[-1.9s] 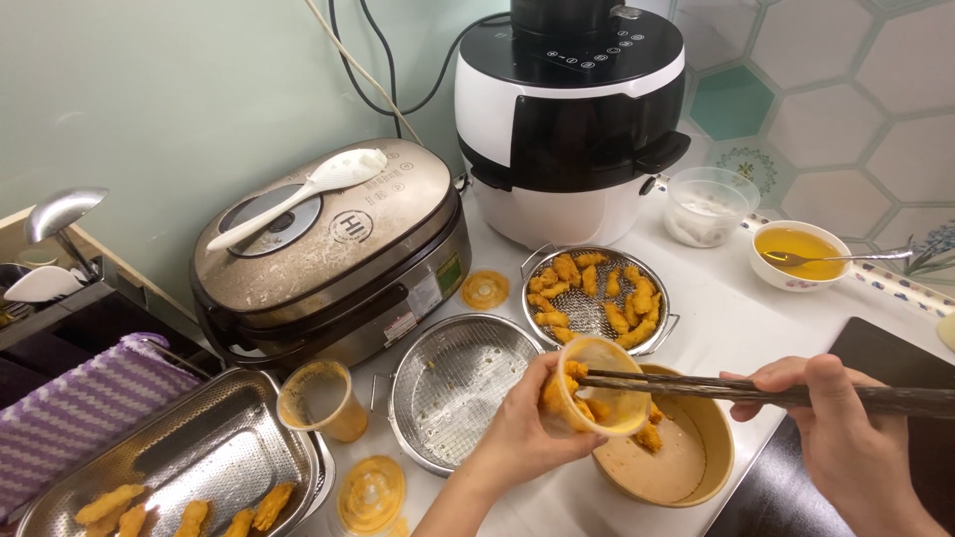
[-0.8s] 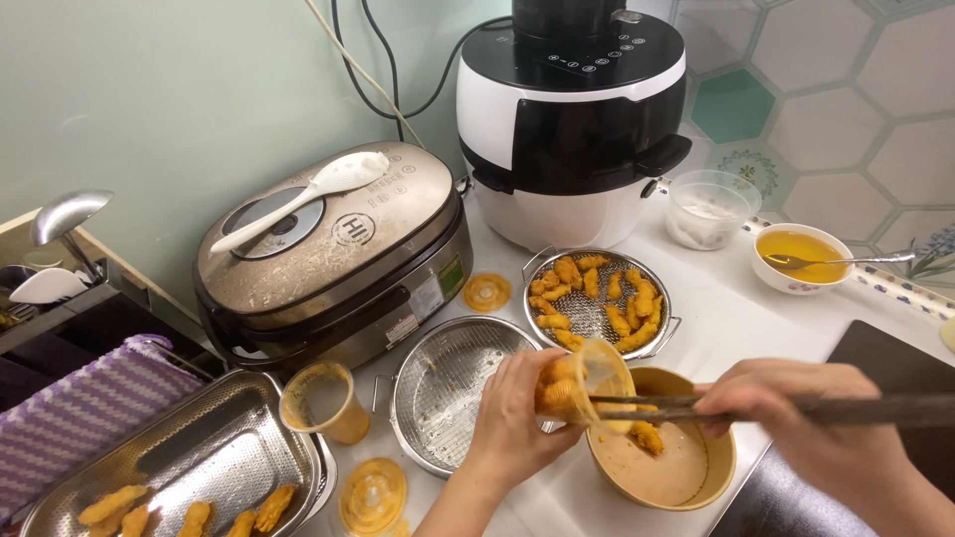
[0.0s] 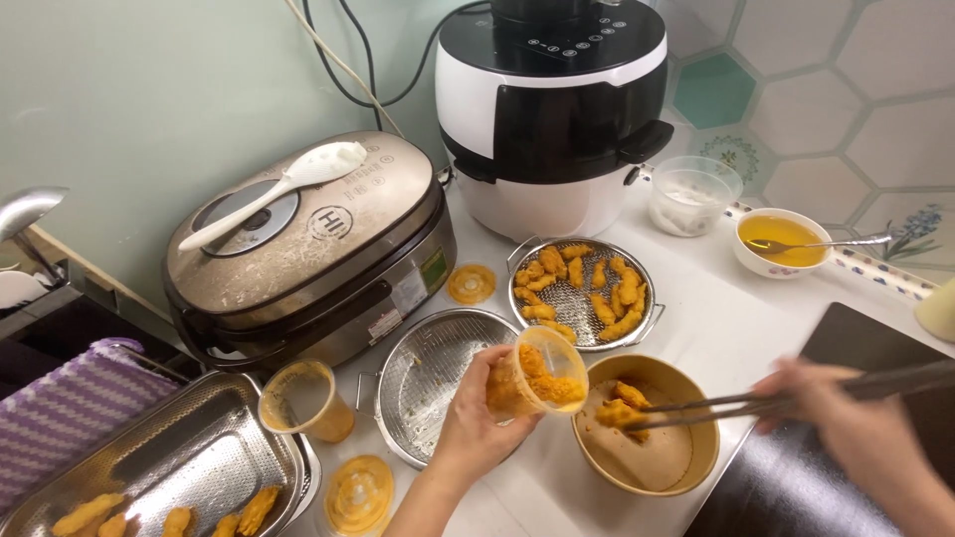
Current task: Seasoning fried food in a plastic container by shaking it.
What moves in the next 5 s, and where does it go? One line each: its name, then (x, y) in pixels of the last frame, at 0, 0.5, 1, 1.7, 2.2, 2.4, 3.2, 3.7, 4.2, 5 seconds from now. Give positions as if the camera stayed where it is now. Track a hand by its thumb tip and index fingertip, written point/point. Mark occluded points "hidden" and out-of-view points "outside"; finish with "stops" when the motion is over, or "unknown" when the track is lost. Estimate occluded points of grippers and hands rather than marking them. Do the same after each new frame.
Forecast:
clear plastic cup: (537, 374) (567, 394) (546, 372) (590, 387) (542, 375) (561, 389) (569, 390) (508, 357) (553, 382) (542, 375)
pair of dark chopsticks: (783, 400) (774, 391) (775, 374) (766, 409) (782, 412) (777, 393) (761, 372) (748, 357) (735, 398) (747, 420)
fried breaded food pieces: (543, 382) (575, 401) (525, 377) (575, 381) (529, 384) (546, 393) (560, 386) (513, 366) (537, 380) (532, 382)
left hand: (541, 416)/(514, 354) (569, 432)/(544, 362) (545, 405)/(520, 344) (596, 431)/(569, 359) (544, 411)/(528, 350) (562, 426)/(548, 353) (568, 419)/(550, 352) (550, 399)/(524, 348) (562, 426)/(537, 353) (565, 423)/(529, 348)
right hand: (790, 361)/(762, 393) (862, 345)/(791, 369) (890, 328)/(808, 369) (751, 411)/(725, 395) (758, 378)/(742, 418) (853, 333)/(795, 378) (833, 315)/(769, 370) (895, 317)/(788, 348) (702, 380)/(692, 409) (697, 423)/(707, 446)

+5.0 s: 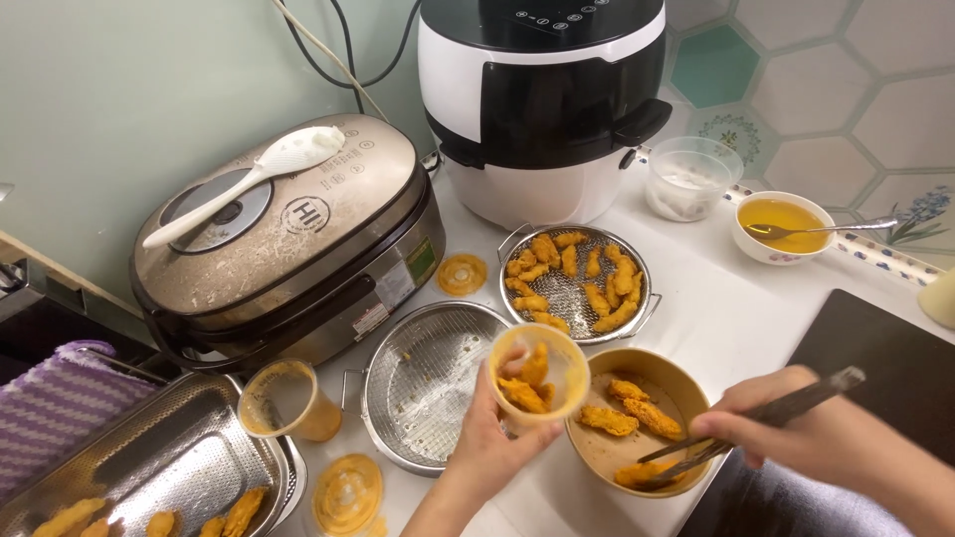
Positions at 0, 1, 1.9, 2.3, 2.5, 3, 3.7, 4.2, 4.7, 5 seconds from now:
clear plastic cup: (536, 377) (540, 425) outside outside outside outside outside outside outside outside
pair of dark chopsticks: (754, 427) (782, 345) (504, 396) hidden hidden hidden hidden hidden hidden hidden
fried breaded food pieces: (525, 385) (526, 423) outside outside outside outside outside outside outside outside
left hand: (559, 429)/(523, 349) (555, 484)/(528, 387) outside/(158, 521) outside outside outside outside outside outside outside
right hand: (700, 429)/(710, 453) (886, 282)/(809, 336) (503, 412)/(481, 403) (166, 512)/(159, 495) outside outside outside outside outside outside

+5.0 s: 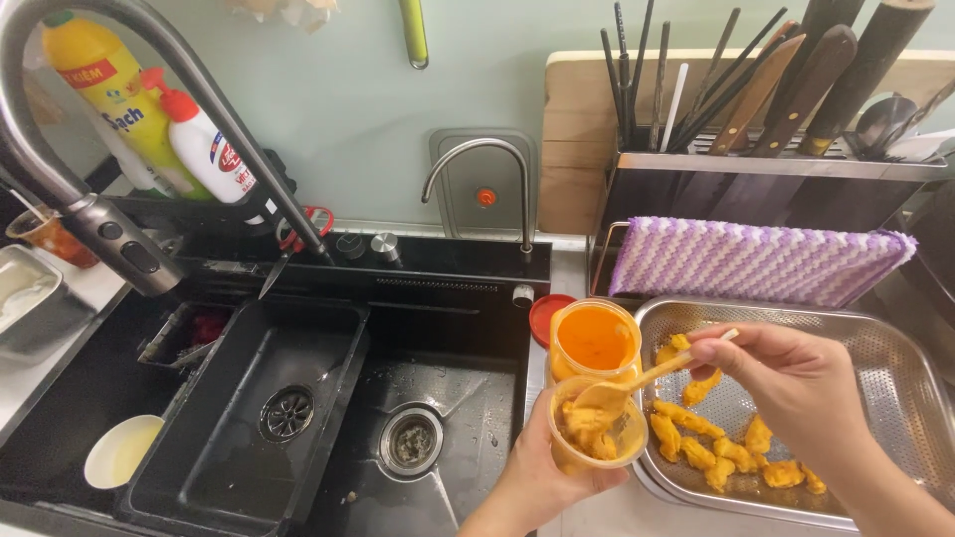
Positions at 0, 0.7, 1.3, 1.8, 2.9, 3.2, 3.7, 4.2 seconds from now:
clear plastic cup: (597, 425) (620, 446) outside outside outside outside outside outside
small seasoning spoon: (654, 370) (715, 352) outside stops
fried breaded food pieces: (589, 431) (618, 449) outside outside hidden hidden hidden hidden
left hand: (622, 479)/(588, 388) (648, 509)/(621, 409) outside outside outside outside/(896, 523) outside outside/(919, 521)
right hand: (712, 351)/(699, 342) (678, 333)/(679, 291) outside outside outside outside outside outside

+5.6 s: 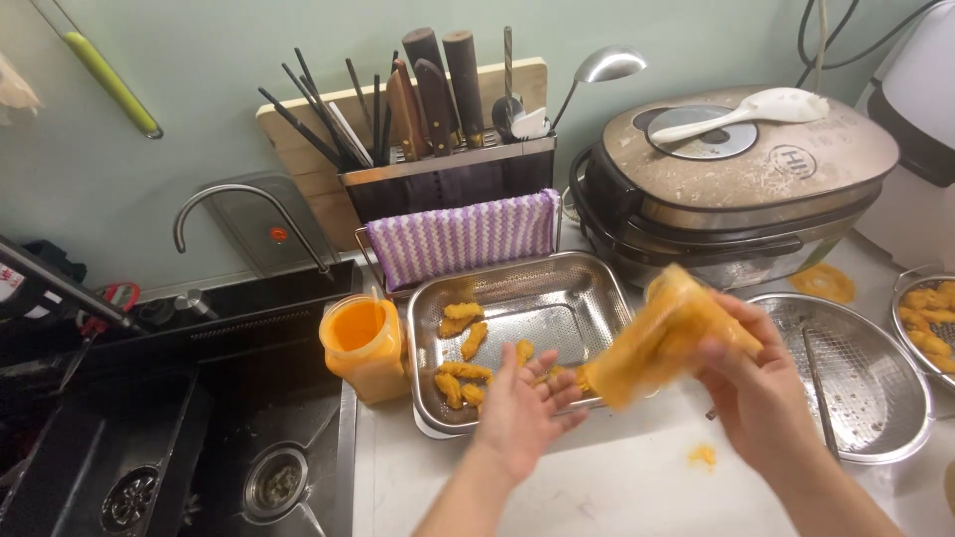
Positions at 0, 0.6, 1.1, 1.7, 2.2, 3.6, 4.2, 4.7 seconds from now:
clear plastic cup: (664, 339) (627, 396) (673, 338) (647, 384) (669, 342) (649, 394) (661, 387) (685, 360)
orange-dusted plastic lid: (619, 376) (653, 348) (626, 387) (684, 337) (632, 384) (693, 350) (705, 343) (750, 317)
fried breaded food pieces: (661, 342) (622, 399) (669, 344) (642, 387) (672, 342) (644, 404) (657, 395) (688, 360)
left hand: (507, 343)/(562, 356) (496, 376)/(566, 359) (509, 367)/(575, 353) (534, 365)/(580, 367) (564, 364)/(594, 365) (539, 369)/(598, 367) (637, 396)/(612, 362) (559, 365)/(644, 374)
right hand: (688, 363)/(690, 319) (674, 358)/(648, 323) (712, 347)/(683, 308) (707, 366)/(675, 325) (711, 349)/(688, 325) (706, 373)/(686, 340) (708, 366)/(683, 331) (706, 376)/(694, 340)

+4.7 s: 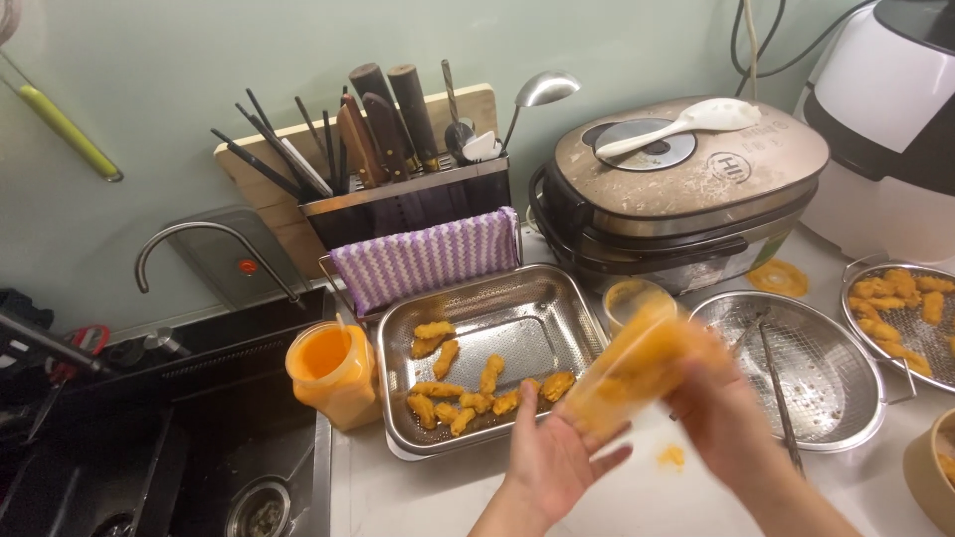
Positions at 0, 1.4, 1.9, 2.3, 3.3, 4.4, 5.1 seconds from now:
clear plastic cup: (639, 368) (625, 450) (596, 449) (582, 462) (761, 394) outside (916, 384)
pair of dark chopsticks: (774, 382) (774, 382) (774, 382) (774, 382) outside outside outside
orange-dusted plastic lid: (682, 325) (651, 424) (627, 419) (654, 401) (653, 459) hidden hidden
fried breaded food pieces: (642, 368) (614, 450) (593, 449) (574, 461) (753, 399) (951, 385) (920, 386)
left hand: (522, 383)/(604, 385) (648, 498)/(625, 441) (626, 493)/(593, 457) (614, 496)/(582, 450) (803, 449)/(743, 365) outside/(945, 354) (907, 425)/(907, 348)
right hand: (657, 383)/(647, 349) (647, 360)/(606, 387) (605, 446)/(593, 390) (636, 411)/(617, 392) outside/(940, 298) outside outside

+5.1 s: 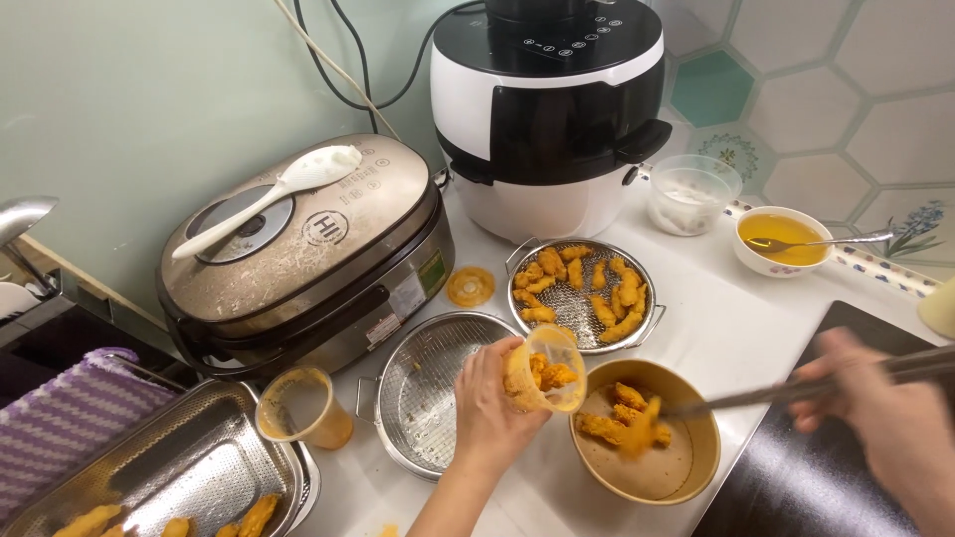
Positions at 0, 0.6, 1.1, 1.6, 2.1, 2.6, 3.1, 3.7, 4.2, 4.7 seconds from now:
clear plastic cup: (545, 371) (578, 391) (554, 381) (566, 389) (556, 376) (564, 388) (572, 382) (560, 390) (542, 374) (564, 389)
pair of dark chopsticks: (806, 388) (746, 457) (766, 363) (761, 400) (763, 396) (768, 393) (757, 401) (762, 390) stops
fried breaded food pieces: (548, 373) (583, 400) (559, 386) (570, 394) (557, 381) (551, 388) (572, 370) (547, 389) (628, 440) (628, 440)
left hand: (555, 409)/(525, 345) (581, 431)/(564, 360) (568, 426)/(543, 351) (563, 429)/(552, 356) (571, 421)/(543, 344) (568, 431)/(547, 352) (577, 426)/(558, 346) (564, 432)/(548, 357) (551, 418)/(534, 342) (568, 432)/(555, 353)
right hand: (838, 339)/(810, 368) (682, 487)/(660, 445) (812, 328)/(774, 375) (741, 408)/(719, 395) (776, 386)/(739, 409) (810, 364)/(764, 387) (728, 403)/(718, 402) (805, 359)/(768, 385) (786, 354)/(744, 391) (820, 357)/(764, 385)

